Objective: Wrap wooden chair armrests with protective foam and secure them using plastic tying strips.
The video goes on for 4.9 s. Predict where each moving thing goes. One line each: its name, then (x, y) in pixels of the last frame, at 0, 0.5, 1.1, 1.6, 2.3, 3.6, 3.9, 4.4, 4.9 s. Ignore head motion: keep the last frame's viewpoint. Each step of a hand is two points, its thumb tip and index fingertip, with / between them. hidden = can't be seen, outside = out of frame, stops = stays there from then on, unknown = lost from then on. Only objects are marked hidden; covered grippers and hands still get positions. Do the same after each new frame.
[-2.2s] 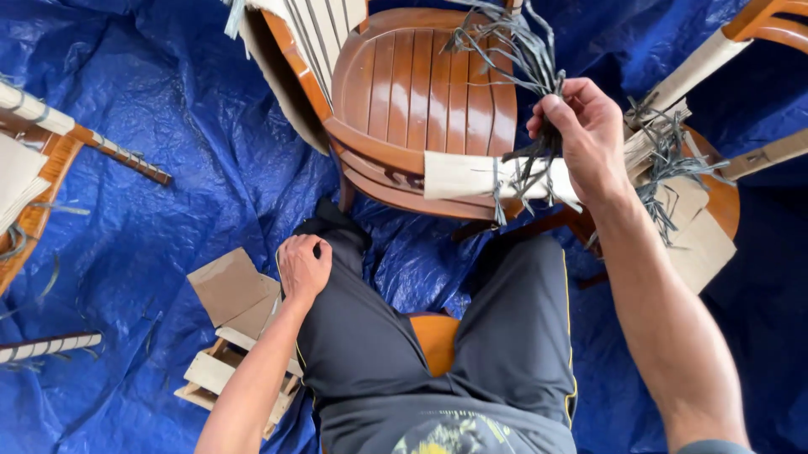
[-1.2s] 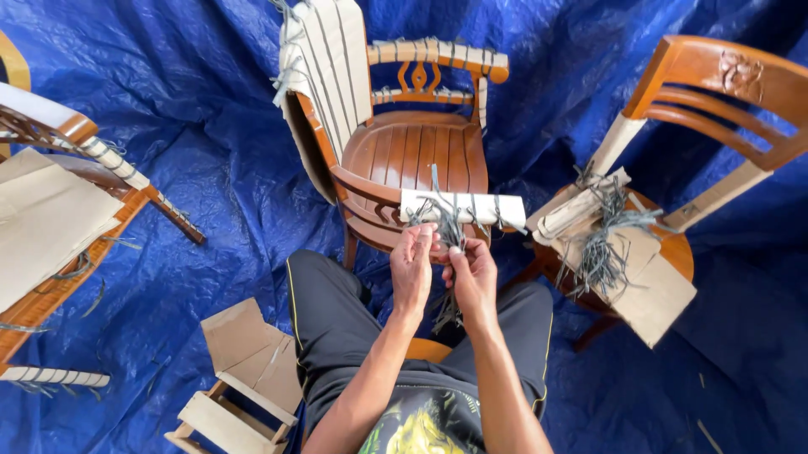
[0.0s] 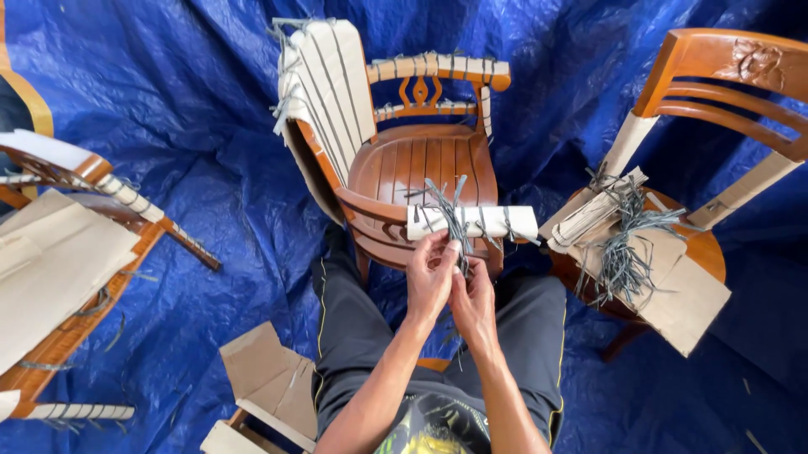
bundle of grey plastic tying strips: (458, 240) (465, 241) (463, 242) (461, 242) (463, 238) (444, 134) (428, 153) (400, 186) (400, 186)
single grey plastic tying strip: hidden hidden hidden hidden hidden (336, 237) (359, 260) (401, 244) (449, 256)
left hand: (454, 246)/(451, 235) (435, 250)/(423, 233) (445, 230)/(451, 227) (441, 234)/(447, 228) (445, 224)/(446, 226) (335, 231)/(337, 231) (364, 263)/(368, 264) (406, 246)/(409, 248) (438, 235)/(441, 200)
right hand: (455, 266)/(458, 259) (460, 251)/(451, 254) (455, 255)/(450, 262) (456, 254)/(448, 261) (456, 252)/(452, 264) (456, 144)/(449, 144) (431, 108)/(439, 111) (417, 265)/(413, 271) (441, 272)/(436, 272)

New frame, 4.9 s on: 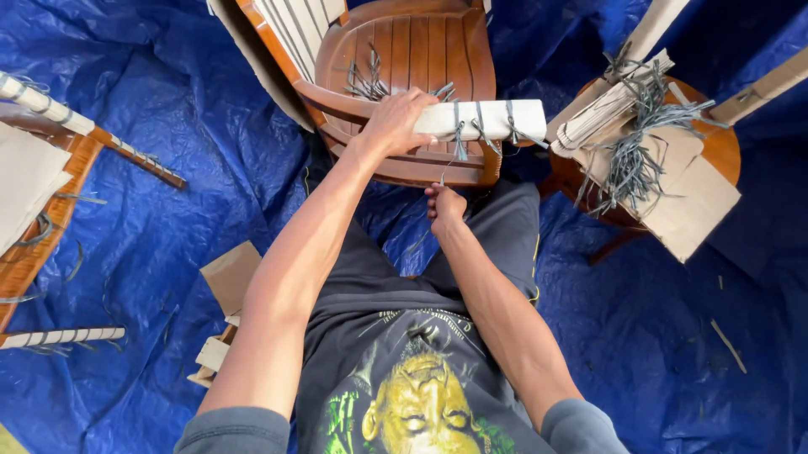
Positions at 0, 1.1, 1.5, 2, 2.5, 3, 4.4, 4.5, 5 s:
single grey plastic tying strip: (446, 166) (427, 87) (434, 93) (435, 115) (431, 116) (438, 109) (440, 120) stops
left hand: (432, 143)/(434, 99) (435, 88)/(429, 90) (437, 106)/(436, 100) (432, 142)/(432, 128) (432, 123)/(427, 121) (436, 113)/(430, 112) (432, 127)/(432, 115) (434, 127)/(431, 121) (438, 119)/(443, 135)
right hand: (437, 184)/(432, 184) (430, 136)/(425, 140) (443, 128)/(440, 136) (441, 136)/(444, 141) (448, 118)/(439, 110) (445, 122)/(440, 114) (443, 131)/(446, 123) (447, 130)/(449, 118) (450, 132)/(449, 124)

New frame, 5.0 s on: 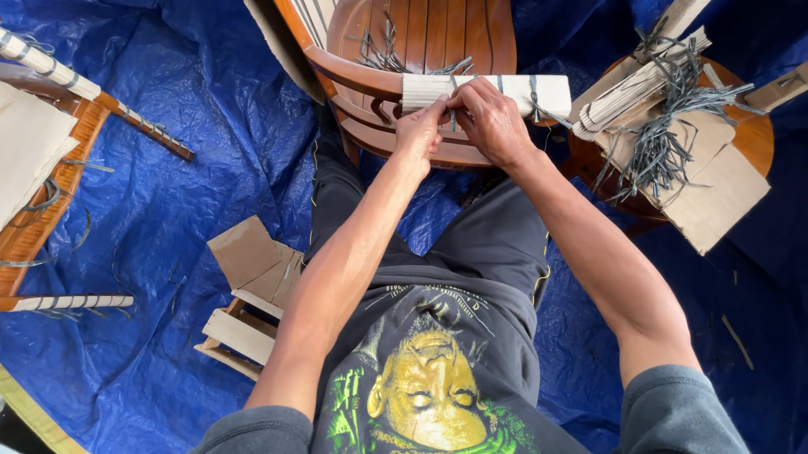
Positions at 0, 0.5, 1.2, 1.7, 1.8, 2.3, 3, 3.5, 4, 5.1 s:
left hand: (446, 99)/(451, 116) (434, 117)/(437, 119) (440, 121)/(443, 120) (438, 124)/(436, 133) (438, 118)/(437, 124) (445, 75)/(441, 74) (447, 104)/(440, 102) (443, 102)/(443, 76) (447, 100)/(444, 76) (446, 102)/(445, 96)
right hand: (459, 113)/(458, 104) (465, 78)/(474, 79) (450, 96)/(457, 91) (452, 91)/(459, 91) (454, 92)/(456, 90) (448, 97)/(446, 95) (453, 89)/(452, 95) (451, 94)/(454, 101) (450, 105)/(459, 100) (455, 101)/(465, 96)

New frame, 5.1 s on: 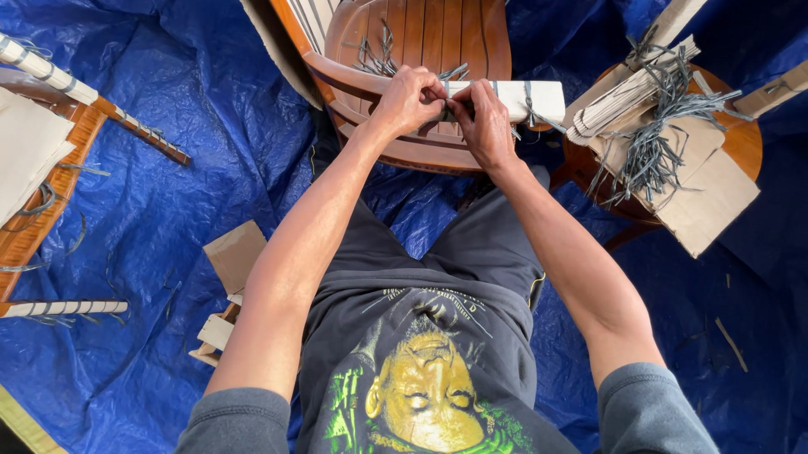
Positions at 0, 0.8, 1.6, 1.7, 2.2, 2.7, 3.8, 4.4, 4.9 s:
bundle of grey plastic tying strips: (389, 69) (389, 69) (399, 45) (397, 18) outside (341, 112) (331, 92) (325, 98) (326, 87)
single grey plastic tying strip: hidden hidden hidden hidden hidden hidden (408, 148) (416, 148) (576, 182)
left hand: (444, 104)/(443, 98) (381, 60)/(388, 50) (397, 102)/(394, 87) (408, 68)/(406, 60) (315, 7)/(318, 11) (352, 87)/(376, 77) (300, 54)/(338, 33) (288, 62)/(322, 41) (284, 40)/(312, 20)
right hand: (452, 104)/(462, 99) (471, 185)/(474, 187) (434, 172)/(440, 175) (436, 173)/(443, 178) (398, 163)/(396, 169) (393, 147)/(400, 161) (440, 154)/(434, 145) (451, 167)/(444, 176) (657, 188)/(638, 203)

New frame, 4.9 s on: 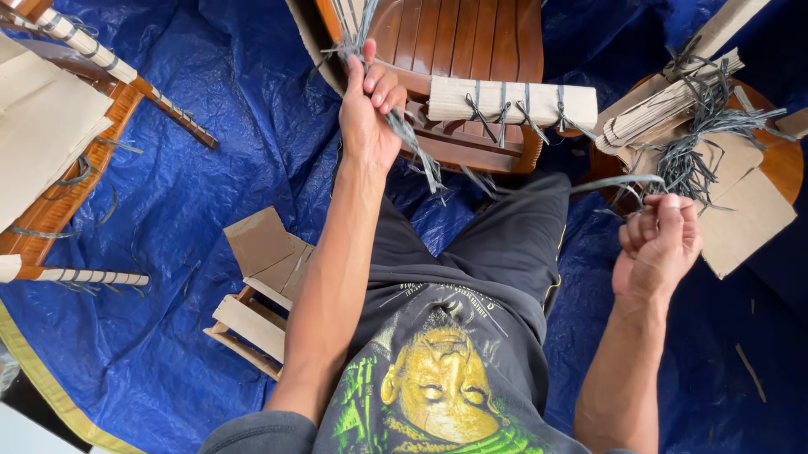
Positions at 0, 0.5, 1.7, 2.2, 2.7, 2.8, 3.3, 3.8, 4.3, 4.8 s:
bundle of grey plastic tying strips: (381, 95) outside (407, 47) stops
single grey plastic tying strip: (593, 187) (596, 186) (447, 167) (437, 183) (477, 187) (470, 202) (469, 175) (446, 102) (451, 104) (467, 58)
left hand: (349, 53)/(374, 37) outside (451, 163)/(470, 177) (359, 137)/(377, 149) (443, 186)/(459, 204) (467, 182)/(479, 195) (353, 142)/(358, 147) (453, 73)/(443, 72) (452, 116)/(439, 109) (468, 67)/(471, 57)
right hand: (665, 195)/(648, 208) (640, 193)/(623, 203) (482, 204)/(474, 214) (494, 211)/(493, 224) (490, 207)/(484, 216) (472, 219)/(467, 227) (505, 197)/(496, 198) (445, 127)/(438, 127) (442, 127)/(443, 132) (456, 124)/(448, 132)

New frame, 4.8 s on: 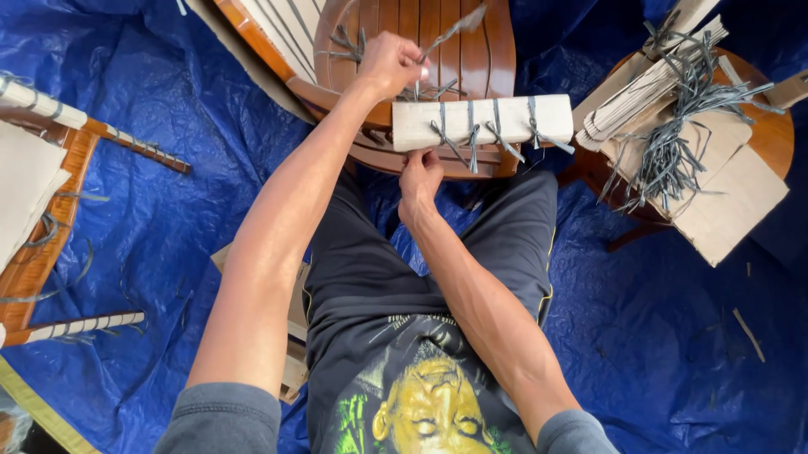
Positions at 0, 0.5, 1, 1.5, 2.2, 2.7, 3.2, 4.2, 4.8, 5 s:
single grey plastic tying strip: (420, 69) (411, 109) (389, 118) (386, 112) (393, 119) (404, 108) (398, 110) (407, 123) (406, 125) (398, 117)
left hand: (422, 79)/(424, 67) (401, 99)/(403, 88) (383, 138)/(387, 123) (383, 124)/(379, 114) (381, 120)/(380, 111) (391, 126)/(385, 114) (397, 132)/(393, 116) (400, 122)/(397, 144) (402, 123)/(404, 139) (387, 128)/(389, 131)
right hand: (417, 141)/(409, 150) (415, 154)/(412, 164) (392, 119)/(402, 127) (385, 107)/(391, 119) (402, 118)/(397, 112) (399, 112)/(403, 115) (399, 117)/(404, 112) (416, 147)/(406, 138) (409, 142)/(405, 136) (403, 131)/(406, 125)

